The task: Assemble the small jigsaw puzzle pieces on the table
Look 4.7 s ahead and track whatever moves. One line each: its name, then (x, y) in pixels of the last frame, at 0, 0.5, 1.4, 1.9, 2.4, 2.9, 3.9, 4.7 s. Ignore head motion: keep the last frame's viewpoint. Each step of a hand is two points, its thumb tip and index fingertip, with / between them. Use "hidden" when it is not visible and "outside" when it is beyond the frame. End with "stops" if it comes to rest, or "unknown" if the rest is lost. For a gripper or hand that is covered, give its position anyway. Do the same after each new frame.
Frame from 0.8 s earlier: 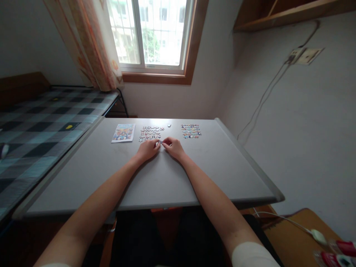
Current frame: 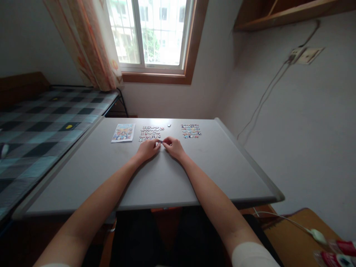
left hand: (160, 144)/(160, 144) (160, 144)/(160, 145) (161, 145)/(160, 144) (160, 145)/(160, 145) (160, 145)/(160, 145) (160, 144)/(160, 146) (154, 150)/(151, 150) (143, 145)/(142, 146)
right hand: (163, 143)/(162, 143) (163, 144)/(163, 143) (164, 144)/(162, 143) (164, 144)/(162, 144) (164, 144)/(163, 143) (163, 143)/(163, 143) (164, 142)/(162, 142) (156, 148)/(155, 143)

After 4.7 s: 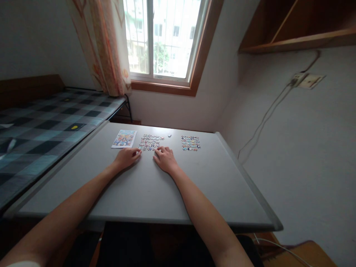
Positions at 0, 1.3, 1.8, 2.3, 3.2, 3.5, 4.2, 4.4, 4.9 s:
light blue puzzle piece: (169, 136) hidden hidden (167, 152) (168, 153) (167, 154) (167, 155) (167, 155) (166, 151)
left hand: (141, 152)/(141, 154) (143, 155)/(144, 156) (143, 155)/(143, 156) (143, 156)/(143, 156) (143, 156)/(144, 156) (143, 156)/(144, 156) (144, 156)/(144, 156) (143, 156)/(144, 156) (150, 158)/(150, 160)
right hand: (154, 157)/(154, 151) (168, 141)/(168, 139) (168, 149)/(169, 147) (168, 153)/(168, 152) (169, 154)/(170, 151) (168, 154)/(169, 152) (168, 154)/(169, 153) (168, 154)/(168, 153) (167, 151)/(165, 149)

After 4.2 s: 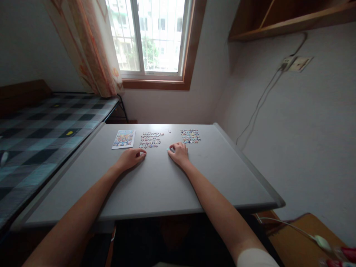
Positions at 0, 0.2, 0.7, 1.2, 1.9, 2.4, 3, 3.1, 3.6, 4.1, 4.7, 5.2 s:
left hand: (146, 155)/(146, 155) (145, 155)/(146, 155) (152, 156)/(152, 157) (164, 155)/(164, 154) (163, 154)/(162, 154) stops
right hand: (169, 150)/(170, 149) (169, 150)/(170, 149) (168, 147)/(165, 145) (167, 147)/(166, 146) (163, 151)/(162, 151) stops

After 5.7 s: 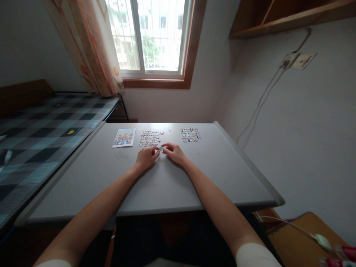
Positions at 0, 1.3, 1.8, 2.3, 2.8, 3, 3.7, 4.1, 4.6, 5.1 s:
right hand: (163, 150)/(160, 147) (163, 150)/(160, 145) (163, 150)/(160, 148) (163, 150)/(162, 148) (163, 150)/(160, 147) (163, 151)/(160, 147) (166, 142)/(161, 150) stops

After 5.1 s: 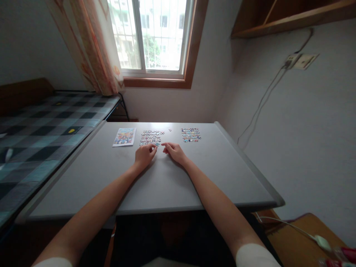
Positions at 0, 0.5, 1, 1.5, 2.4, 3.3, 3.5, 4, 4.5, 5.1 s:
light blue puzzle piece: (157, 145) (160, 146) (164, 149) (163, 148) (164, 149) (161, 146) (163, 148) (162, 146) (159, 145) (162, 148)

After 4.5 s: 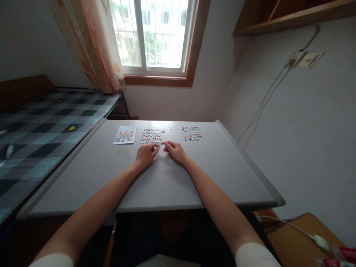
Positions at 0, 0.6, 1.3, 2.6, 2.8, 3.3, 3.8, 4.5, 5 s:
light blue puzzle piece: (160, 144) (163, 146) (166, 149) (161, 143) stops
pale pinkish puzzle piece: (171, 128) (171, 128) (171, 128) (171, 128) (171, 128) (171, 128) hidden hidden (170, 143)
right hand: (165, 143)/(161, 147) (164, 147)/(163, 146) (167, 147)/(165, 146) (164, 149)/(160, 144) (167, 148)/(162, 140) (168, 137)/(168, 133) (170, 137)/(167, 134) (169, 146)/(166, 144) (170, 146)/(169, 143)

